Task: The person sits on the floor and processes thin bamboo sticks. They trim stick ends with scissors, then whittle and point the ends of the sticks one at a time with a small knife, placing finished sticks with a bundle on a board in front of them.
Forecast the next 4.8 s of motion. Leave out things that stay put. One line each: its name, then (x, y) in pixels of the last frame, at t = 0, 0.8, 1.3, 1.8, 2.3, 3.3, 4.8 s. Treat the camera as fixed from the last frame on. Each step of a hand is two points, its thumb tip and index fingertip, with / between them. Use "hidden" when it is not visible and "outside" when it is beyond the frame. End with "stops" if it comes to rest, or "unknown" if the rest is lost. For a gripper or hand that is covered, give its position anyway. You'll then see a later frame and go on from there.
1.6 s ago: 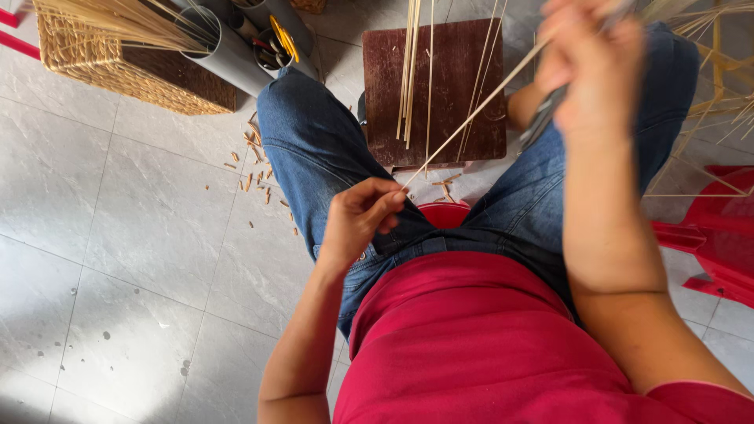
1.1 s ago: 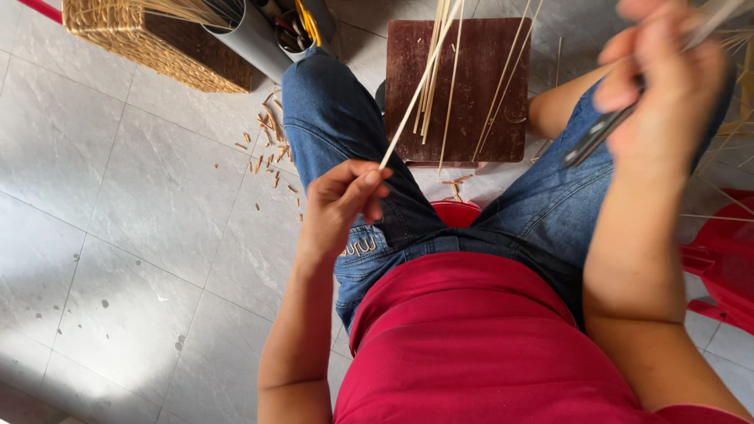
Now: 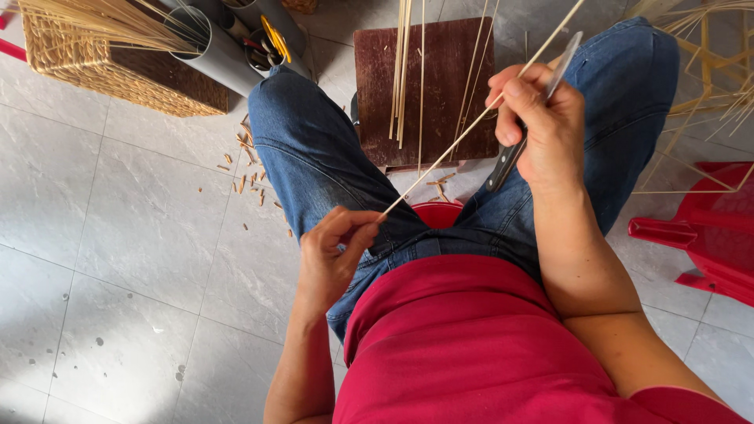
small knife with black handle: (536, 112) (614, 104) (454, 157) (448, 193) (441, 235) (434, 249) (436, 250)
thin bamboo stick: (481, 115) (423, 112) (448, 104) (315, 169) (362, 206) (369, 201) (385, 200)
left hand: (369, 227)/(374, 216) (309, 240)/(312, 234) (371, 213)/(364, 208) (352, 230)/(333, 233) (385, 201)/(364, 188) (387, 204)/(383, 186) (392, 197)/(381, 190)
right hand: (518, 80)/(505, 85) (630, 58)/(592, 49) (415, 146)/(402, 152) (359, 207)/(359, 226) (444, 232)/(400, 192) (431, 227)/(403, 194) (427, 225)/(404, 194)

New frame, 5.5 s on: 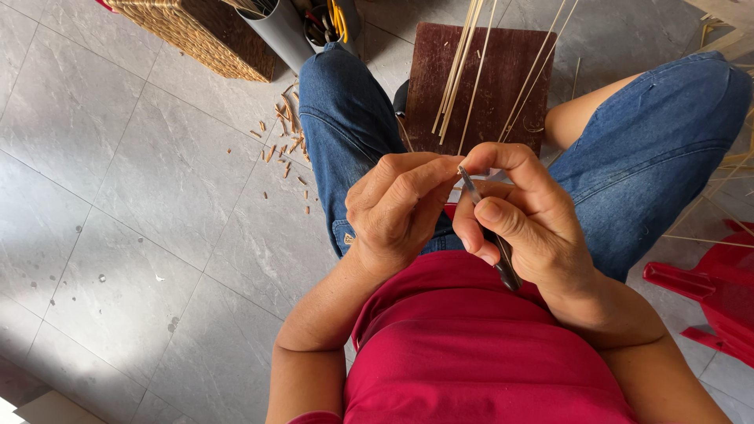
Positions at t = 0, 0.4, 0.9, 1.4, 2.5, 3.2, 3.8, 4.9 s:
small knife with black handle: (489, 230) (483, 229) (484, 227) (454, 183) (483, 177) (482, 190) (524, 142) (508, 149)
thin bamboo stick: (450, 170) (438, 156) (442, 165) (428, 148) (465, 150) (469, 140) (487, 168) (458, 191)
left hand: (459, 171)/(452, 161) (456, 166)/(447, 162) (449, 161)/(439, 156) (433, 170)/(420, 155) (417, 296)/(410, 292) (430, 208)/(438, 215) (405, 273)/(410, 273) (420, 239)/(420, 243)
right hand: (489, 202)/(465, 167) (486, 203)/(462, 166) (478, 200)/(458, 164) (460, 197)/(447, 163) (470, 166)/(458, 134) (456, 193)/(452, 161) (519, 135)/(515, 114) (497, 151)/(493, 130)

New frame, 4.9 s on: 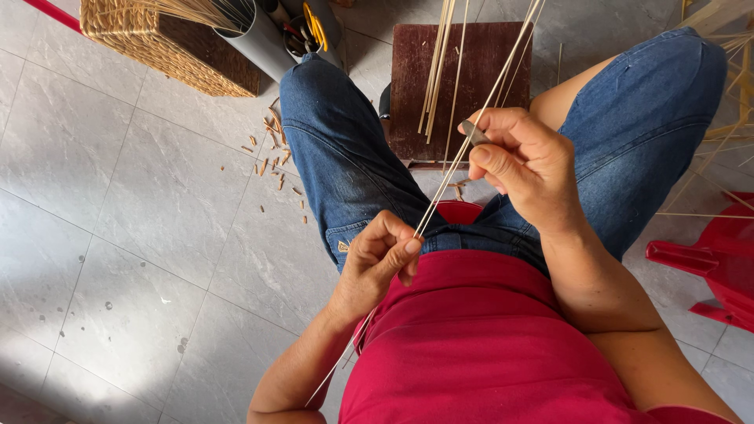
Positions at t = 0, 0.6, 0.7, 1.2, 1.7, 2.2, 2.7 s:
small knife with black handle: (488, 145) (482, 166) (484, 168) (478, 181) (525, 140) (562, 127) hidden
thin bamboo stick: (443, 191) (453, 171) (455, 169) (452, 164) (467, 186) (453, 212) (415, 172)
left hand: (411, 241)/(412, 245) (408, 221)/(435, 207) (424, 198)/(451, 196) (426, 219)/(434, 224) (416, 252)/(421, 257) (406, 263)/(409, 269) (406, 194)/(416, 197)
right hand: (476, 148)/(472, 127) (465, 171)/(464, 148) (462, 174)/(461, 150) (461, 173)/(456, 153) (513, 128)/(507, 109) (561, 95)/(557, 87) (464, 154)/(459, 129)

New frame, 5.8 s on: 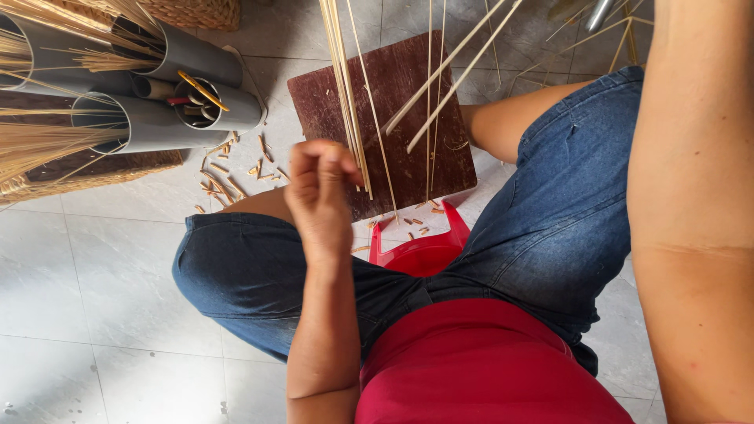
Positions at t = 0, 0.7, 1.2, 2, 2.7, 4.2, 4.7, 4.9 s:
small knife with black handle: hidden hidden hidden hidden (483, 12) (449, 227) (396, 299) (392, 295)
thin bamboo stick: hidden hidden hidden (440, 31) (438, 15) (274, 196) stops
thin bamboo stick: (429, 100) (429, 100) (429, 100) (404, 68) (407, 109) hidden hidden hidden
left hand: (333, 148)/(340, 156) (236, 163)/(165, 144) (426, 124)/(415, 115) (418, 105)/(417, 101) (426, 150)/(425, 152) (345, 196)/(311, 173) (361, 201)/(337, 188) (359, 207)/(338, 196)

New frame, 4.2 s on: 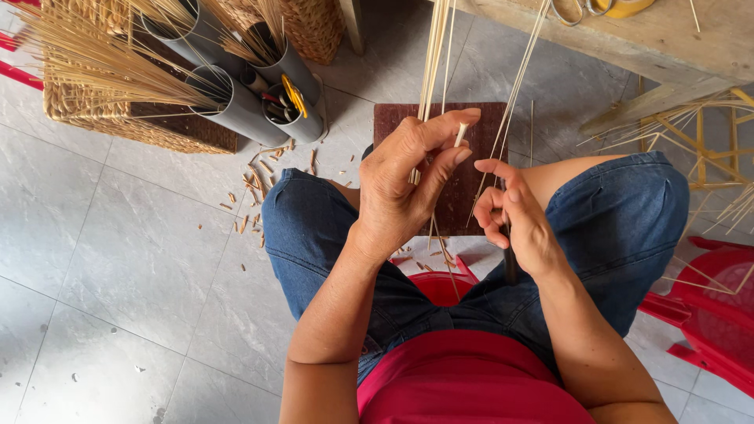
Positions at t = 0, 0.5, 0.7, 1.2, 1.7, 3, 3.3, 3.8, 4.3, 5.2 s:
small knife with black handle: (507, 230) (499, 226) (495, 223) (493, 224) (495, 223) (499, 222) (501, 222) (488, 219) (473, 252) (459, 250)
thin bamboo stick: (445, 177) (453, 193) (456, 186) (454, 188) (453, 187) (455, 183) (452, 177) (435, 170) (439, 171) (434, 137)
left hand: (466, 153)/(462, 120) (472, 163)/(472, 138) (472, 165)/(475, 142) (471, 166)/(473, 144) (468, 171)/(479, 140) (467, 172)/(476, 146) (470, 173)/(472, 152) (445, 169)/(441, 130) (464, 143)/(447, 142) (448, 122)/(453, 113)
right hand: (514, 186)/(479, 167) (510, 196)/(498, 146) (502, 185)/(489, 150) (496, 185)/(488, 152) (496, 185)/(491, 155) (497, 178)/(490, 156) (495, 177)/(490, 153) (473, 173)/(468, 154) (431, 197)/(416, 170) (424, 209)/(421, 203)

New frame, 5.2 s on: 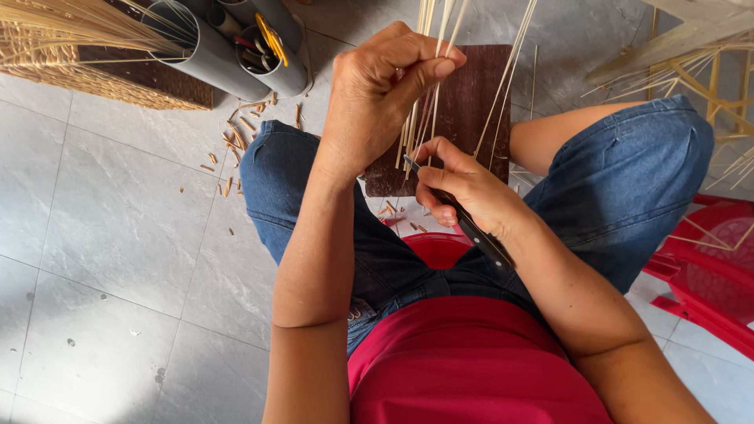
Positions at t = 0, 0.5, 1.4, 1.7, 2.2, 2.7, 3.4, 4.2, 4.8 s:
small knife with black handle: (457, 212) (476, 182) (652, 162) (650, 158) (582, 53) (578, 47) (499, 104) (610, 44) (545, 57)
thin bamboo stick: (434, 82) (444, 94) (181, 14) outside outside (261, 55) (301, 87) (286, 99) (509, 34)
thin split bamboo strip: (454, 35) (486, 72) (604, 75) (627, 98) (518, 44) (507, 61) (546, 15) stops
left hand: (450, 63)/(456, 51) (448, 89)/(452, 80) (273, 21)/(293, 23) (402, 57)/(412, 52) (326, 43)/(326, 27) (355, 47)/(351, 43) (400, 59)/(396, 60) (440, 81)/(434, 78) (508, 145)/(514, 128)
right hand: (419, 168)/(416, 161) (447, 129)/(441, 124) (676, 108)/(665, 105) (651, 99)/(633, 98) outside/(545, 4) outside (460, 79)/(454, 49) outside (515, 59)/(517, 51)

